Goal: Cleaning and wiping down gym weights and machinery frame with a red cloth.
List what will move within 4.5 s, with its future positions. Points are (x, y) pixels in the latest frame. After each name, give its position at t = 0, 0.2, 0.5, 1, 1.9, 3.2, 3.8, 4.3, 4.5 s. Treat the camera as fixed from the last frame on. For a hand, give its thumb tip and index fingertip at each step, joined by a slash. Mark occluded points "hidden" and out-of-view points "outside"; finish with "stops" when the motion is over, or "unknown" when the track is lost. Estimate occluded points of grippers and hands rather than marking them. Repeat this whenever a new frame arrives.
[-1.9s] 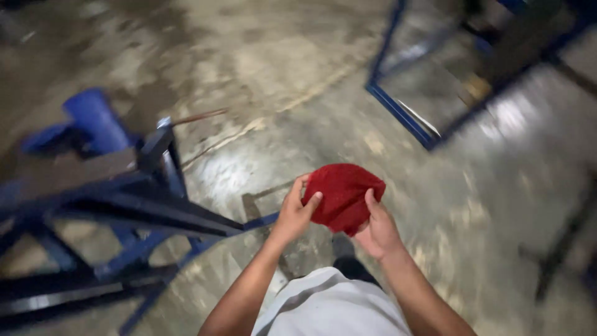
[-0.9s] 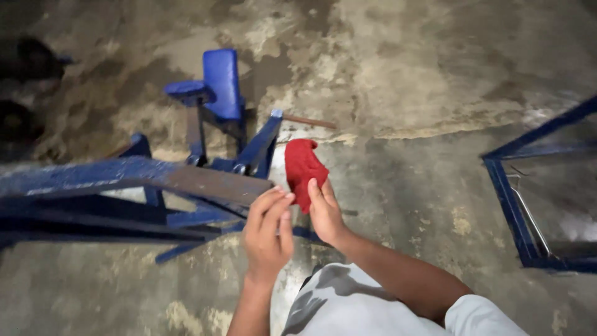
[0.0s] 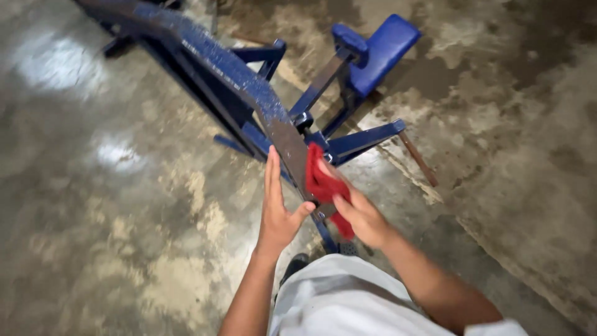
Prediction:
red cloth: (324, 185) (300, 138) (341, 205) (340, 209) (326, 208) (242, 141) (266, 129) (265, 135) (282, 136)
left hand: (319, 208)/(273, 152) (318, 201)/(276, 159) (313, 197)/(285, 163) (310, 204)/(290, 172) (289, 216)/(286, 188) (218, 152)/(226, 130) (275, 145)/(262, 122) (276, 148)/(264, 126) (285, 141)/(268, 120)
right hand: (333, 194)/(322, 163) (310, 153)/(299, 126) (344, 204)/(330, 176) (343, 221)/(336, 184) (324, 211)/(331, 195) (257, 212)/(249, 164) (246, 205)/(261, 157) (239, 205)/(254, 163) (239, 206)/(253, 165)

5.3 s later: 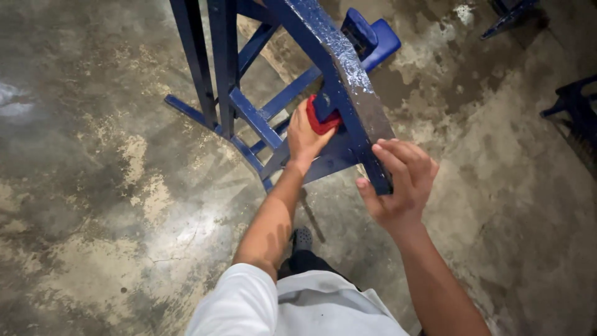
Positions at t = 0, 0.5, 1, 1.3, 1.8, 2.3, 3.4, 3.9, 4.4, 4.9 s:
red cloth: (322, 119) (314, 117) (324, 108) (299, 135) (321, 114) (345, 150) (350, 157) (351, 158) (351, 161) (340, 167)
left hand: (337, 123)/(309, 95) (325, 132)/(306, 106) (333, 111)/(318, 79) (316, 137)/(296, 118) (321, 118)/(313, 90) (339, 159)/(341, 129) (354, 170)/(344, 141) (367, 169)/(342, 138) (370, 165)/(341, 130) (359, 166)/(339, 134)
right hand: (357, 175)/(378, 147) (357, 174)/(372, 153) (361, 170)/(372, 155) (361, 170)/(372, 158) (362, 170)/(372, 157) (381, 182)/(376, 158) (373, 185)/(376, 166) (374, 183)/(373, 165) (370, 190)/(371, 173) (379, 193)/(377, 176)

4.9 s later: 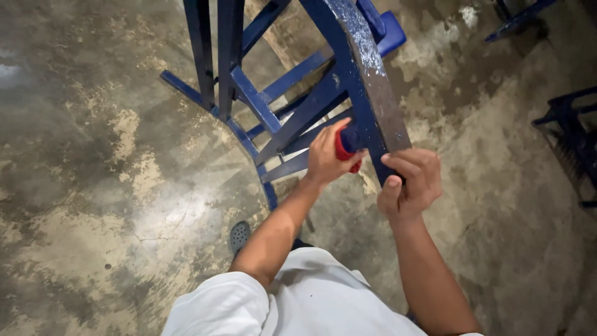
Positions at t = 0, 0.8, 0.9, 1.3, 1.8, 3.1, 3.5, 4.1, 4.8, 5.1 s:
red cloth: (344, 151) (335, 150) (333, 150) (337, 155) (357, 137) (317, 172) (313, 169) (308, 167) (278, 179) (288, 179)
left hand: (364, 151)/(346, 117) (357, 154)/(324, 125) (354, 156)/(321, 126) (342, 165)/(327, 130) (369, 147)/(351, 111) (319, 171)/(308, 159) unknown
right hand: (392, 173)/(389, 158) (392, 169)/(389, 161) (393, 170)/(390, 163) (381, 171)/(385, 177) (371, 178)/(376, 183) (310, 208)/(318, 203) (308, 204)/(315, 199) (296, 204)/(299, 201) (288, 185)/(287, 182) (305, 185)/(300, 181)

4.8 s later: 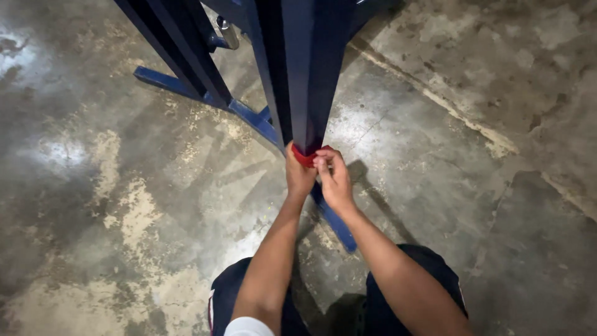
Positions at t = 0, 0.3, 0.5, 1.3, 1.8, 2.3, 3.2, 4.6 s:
red cloth: (305, 157) (319, 145) (315, 154) (313, 165) (308, 176) (304, 184) (311, 187) (323, 212)
left hand: (322, 155)/(295, 136) (332, 135)/(302, 113) (325, 149)/(293, 133) (323, 162)/(296, 148) (311, 181)/(295, 164) (303, 179)/(303, 171) (311, 195)/(309, 189) (311, 173)/(294, 166)
right hand: (322, 158)/(320, 152) (357, 144)/(345, 139) (363, 140)/(351, 137) (338, 149)/(330, 148) (329, 156)/(329, 153) (329, 163)/(329, 158) (314, 191)/(317, 181) (325, 222)/(330, 204)

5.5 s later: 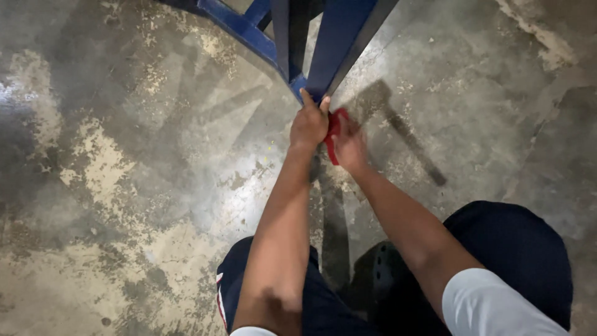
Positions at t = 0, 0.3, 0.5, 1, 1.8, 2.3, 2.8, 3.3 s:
red cloth: (335, 133) (342, 166) (345, 151) (307, 111) (330, 131) (338, 145) (302, 41) outside
left hand: (328, 99)/(300, 91) (329, 99)/(300, 91) (338, 108)/(312, 102) (306, 108)/(294, 108) (334, 132)/(323, 129) (336, 144)/(324, 144) (305, 51)/(273, 42) outside
right hand: (336, 138)/(345, 116) (348, 176)/(349, 156) (347, 152)/(348, 138) (337, 150)/(326, 115) (344, 136)/(336, 111) (343, 108)/(349, 65) (363, 49)/outside (348, 12)/outside

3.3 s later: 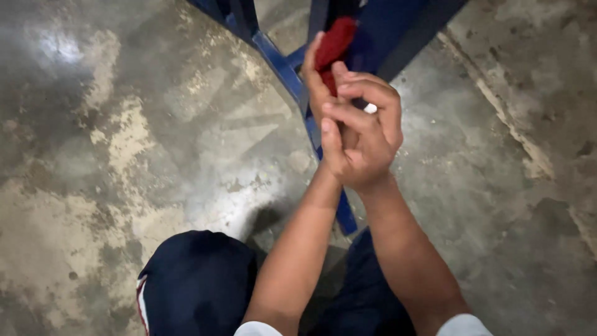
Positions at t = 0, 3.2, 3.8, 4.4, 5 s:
red cloth: (334, 49) hidden hidden (296, 29) (299, 48)

